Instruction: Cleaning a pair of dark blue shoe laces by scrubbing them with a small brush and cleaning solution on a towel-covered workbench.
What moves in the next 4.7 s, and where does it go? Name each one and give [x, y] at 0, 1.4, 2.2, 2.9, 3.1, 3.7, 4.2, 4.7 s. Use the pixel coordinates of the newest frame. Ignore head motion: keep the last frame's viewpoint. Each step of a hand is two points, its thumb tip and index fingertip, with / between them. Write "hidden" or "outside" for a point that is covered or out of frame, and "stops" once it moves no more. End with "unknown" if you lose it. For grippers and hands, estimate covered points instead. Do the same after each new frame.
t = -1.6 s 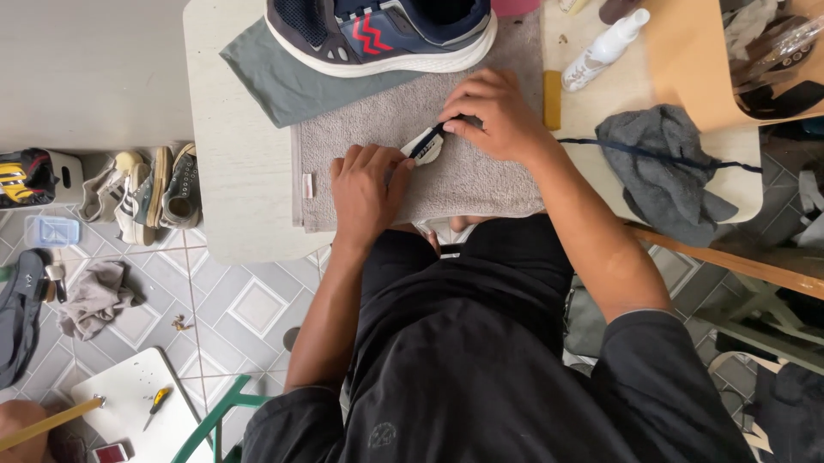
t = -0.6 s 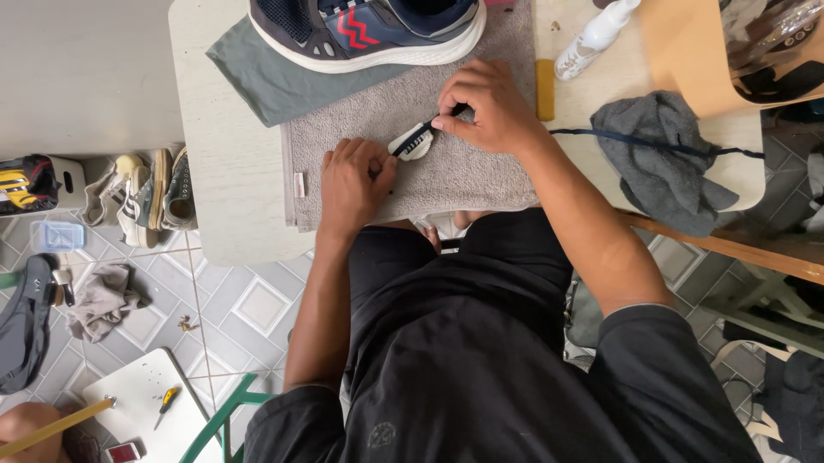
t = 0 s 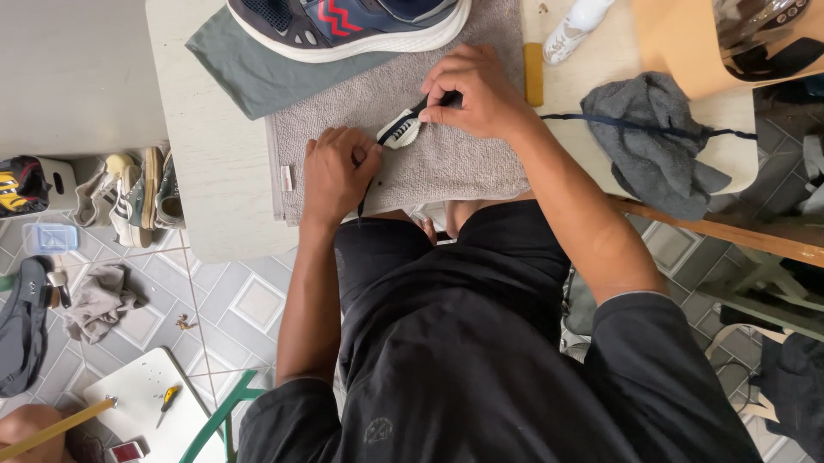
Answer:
dark blue shoelace: [556, 117] [558, 114] [540, 116] [526, 114] [525, 112] [526, 111] [547, 115] [542, 115]
small white brush with black handle: [415, 116] [420, 113] [419, 97] [419, 97] [419, 97] [419, 97] [419, 97] [422, 107]
white spray bottle: [575, 26] [575, 26] [581, 8] [420, 131] [431, 124] [590, 8] [594, 21] [594, 21]
left hand: [377, 151]/[363, 160] [379, 159]/[362, 169] [380, 154]/[369, 164] [384, 154]/[372, 163] [385, 153]/[373, 164] [394, 156]/[379, 153] [389, 146]/[380, 151] [393, 136]/[386, 143]
right hand: [421, 120]/[435, 110] [422, 121]/[440, 110] [559, 10]/outside [432, 147]/[396, 110] [442, 142]/[408, 104] [559, 17]/outside [428, 120]/[420, 77] [438, 107]/[442, 108]

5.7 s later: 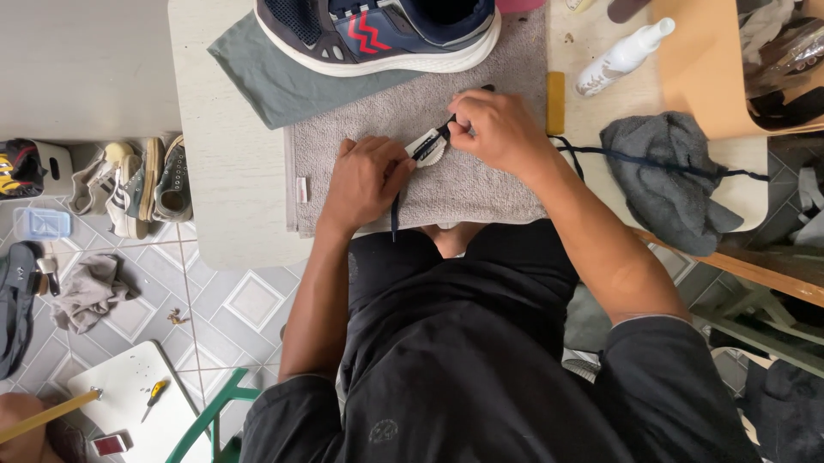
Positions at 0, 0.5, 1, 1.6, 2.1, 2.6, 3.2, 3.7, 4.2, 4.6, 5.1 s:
dark blue shoelace: [569, 148] [582, 152] [585, 153] [491, 164] [558, 158] [574, 162] [576, 158] [384, 189] [591, 165] [450, 140] [557, 144]
left hand: [410, 162]/[403, 168] [396, 171]/[386, 178] [403, 170]/[388, 180] [315, 235]/[305, 252] [331, 221]/[323, 234] [321, 223]/[315, 236] [315, 249]/[308, 265] [293, 267]/[289, 282] [404, 205]/[386, 168] [396, 171]/[394, 191] [372, 198]/[364, 211]
right hand: [450, 125]/[476, 135] [444, 141]/[461, 138] [454, 129]/[472, 135] [449, 133]/[461, 130] [456, 169]/[464, 166] [462, 126]/[463, 124] [440, 137]/[448, 134] [441, 146]/[442, 142] [450, 136]/[454, 136] [459, 123]/[460, 128] [435, 137]/[455, 130]

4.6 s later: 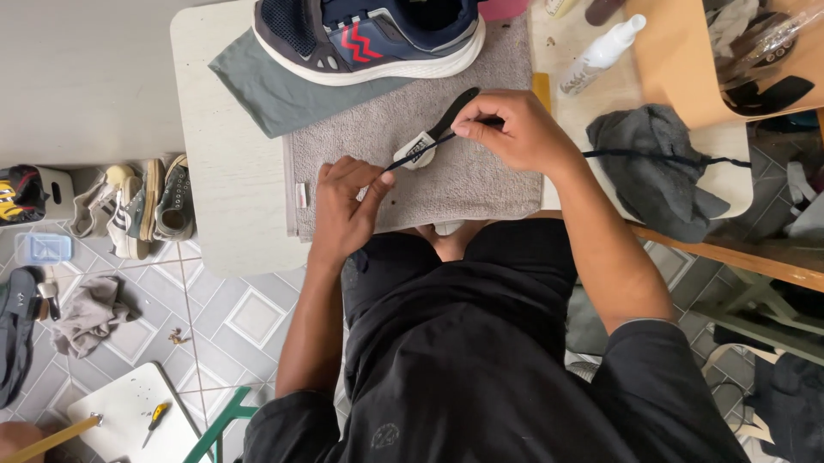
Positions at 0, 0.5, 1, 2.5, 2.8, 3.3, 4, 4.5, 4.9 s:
dark blue shoelace: [444, 138] [548, 140] [427, 142] [517, 152] [521, 151] [542, 148] [543, 148] [479, 144] [466, 144]
small white brush with black handle: [439, 129] [427, 140] [428, 140] hidden outside [468, 159] [476, 166] [561, 51] [543, 40]
left hand: [393, 169]/[392, 189] [371, 199]/[363, 213] [330, 220]/[330, 237] [354, 138]/[367, 153] [372, 140]/[380, 149] [423, 158]/[419, 142] [444, 165]/[440, 154] [337, 137]/[335, 134] [347, 159]/[329, 127]
right hand: [452, 122]/[453, 126] [430, 138]/[449, 132] [436, 140]/[443, 135] outside outside [492, 169]/[478, 148] [499, 165]/[487, 153] [568, 78]/[570, 55] outside

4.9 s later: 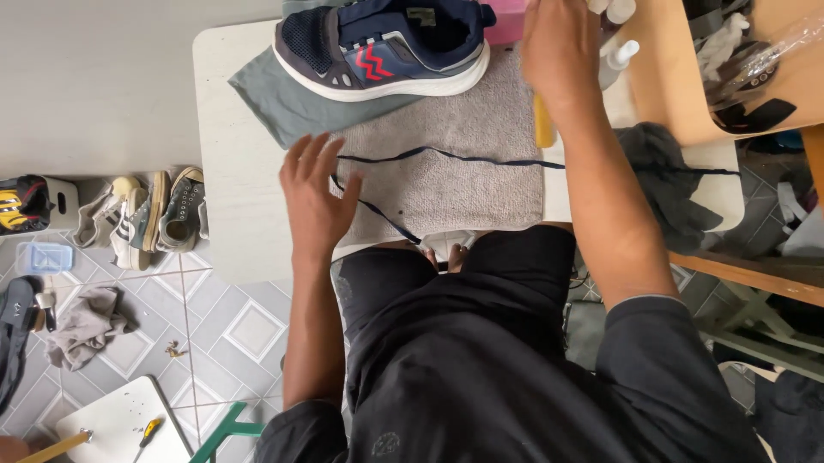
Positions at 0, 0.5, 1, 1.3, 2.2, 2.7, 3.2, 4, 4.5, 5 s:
dark blue shoelace: [470, 158] [507, 161] [540, 160] [539, 164] [533, 161] [514, 154] [524, 157] [537, 163] stops
small white brush with black handle: [543, 64] [525, 54] [471, 197] [480, 191] [469, 160] [535, 82] [507, 118] [472, 164] [474, 170] [503, 162]
left hand: [357, 171]/[341, 141] [400, 176]/[401, 179] [437, 202]/[443, 190] [438, 204]/[444, 192] [398, 196]/[403, 185] [395, 195]/[404, 186] [395, 190]/[395, 171] [403, 176]/[407, 170] stops
right hand: outside/[539, 6] [544, 70]/[531, 67] [486, 205]/[480, 188] [491, 213]/[483, 197] [471, 179]/[473, 167] [541, 105]/[543, 89] [563, 15]/[552, 46] [474, 182]/[476, 171] [485, 183]/[487, 172] [508, 178]/[509, 166]

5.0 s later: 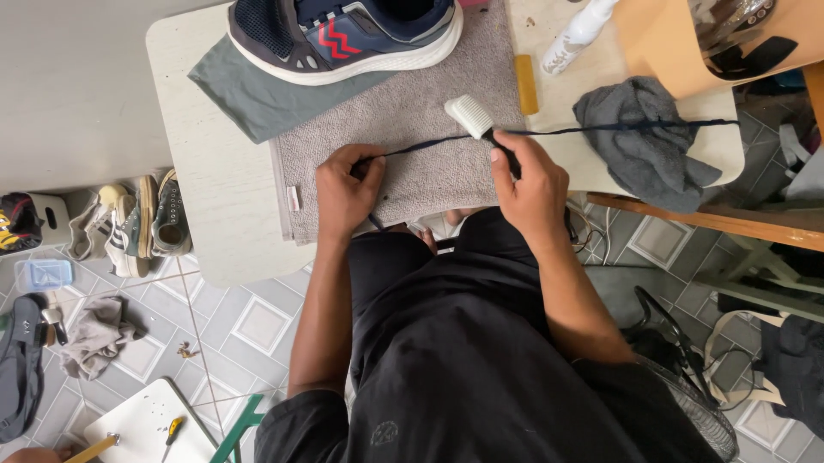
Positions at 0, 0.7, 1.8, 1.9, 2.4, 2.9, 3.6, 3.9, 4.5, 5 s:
dark blue shoelace: [528, 132] [502, 142] [509, 142] [504, 141] [549, 124] [522, 134] [488, 139] [456, 126] [509, 120] [499, 123]
small white brush with black handle: [485, 132] hidden [516, 39] [495, 94] [492, 123] [465, 145] [480, 118] [466, 117] stops
white spray bottle: [578, 33] [578, 33] [578, 33] [578, 33] [578, 33] [578, 33] [578, 33] [578, 33] [588, 31] [532, 138]
left hand: [380, 159]/[383, 154] [373, 156]/[372, 140] [393, 160]/[390, 139] [415, 161]/[414, 139] [391, 137]/[387, 135] [390, 147]/[384, 146] [374, 145]/[370, 144] [366, 145]/[366, 129] [365, 146]/[371, 138] [348, 146]/[361, 135]
right hand: [492, 149]/[492, 136] [544, 17]/[544, 11] [540, 48]/[534, 59] [523, 108]/[512, 104] [519, 137]/[505, 131] [475, 162]/[474, 147] [506, 131]/[501, 126] [491, 117]/[500, 115] [568, 37]/outside [520, 138]/[559, 59]

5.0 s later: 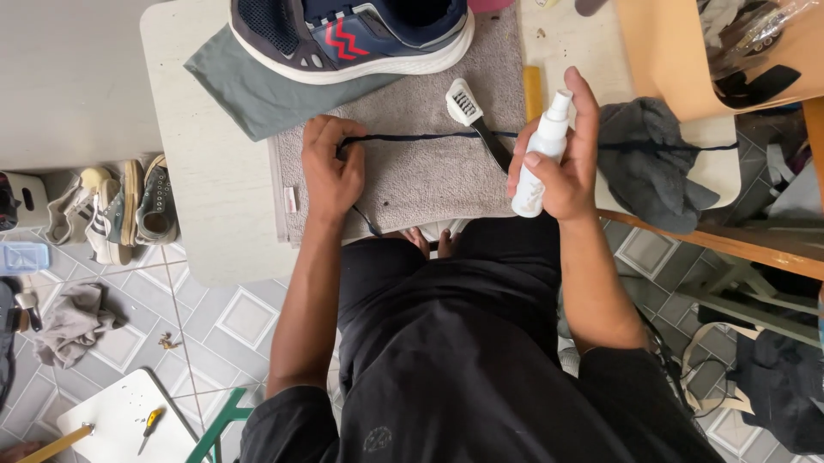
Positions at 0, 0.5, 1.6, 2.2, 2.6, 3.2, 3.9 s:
dark blue shoelace: [505, 134] [527, 137] [469, 139] [467, 140] [469, 139] [508, 139] [479, 142]
white spray bottle: [541, 154] [498, 176] [496, 127] [499, 124] [501, 122] [594, 56] [599, 59]
left hand: [350, 148]/[364, 137] [352, 147]/[364, 137] [351, 153]/[365, 139] [352, 152]/[366, 139] [352, 152]/[366, 139] [369, 155]/[373, 128] [383, 151]/[383, 135]
right hand: [526, 152]/[572, 76] [484, 168]/[472, 108] [489, 123]/[468, 97] [492, 116]/[469, 98] [495, 115]/[470, 91] [574, 62]/[628, 7] [492, 141]/[497, 132]

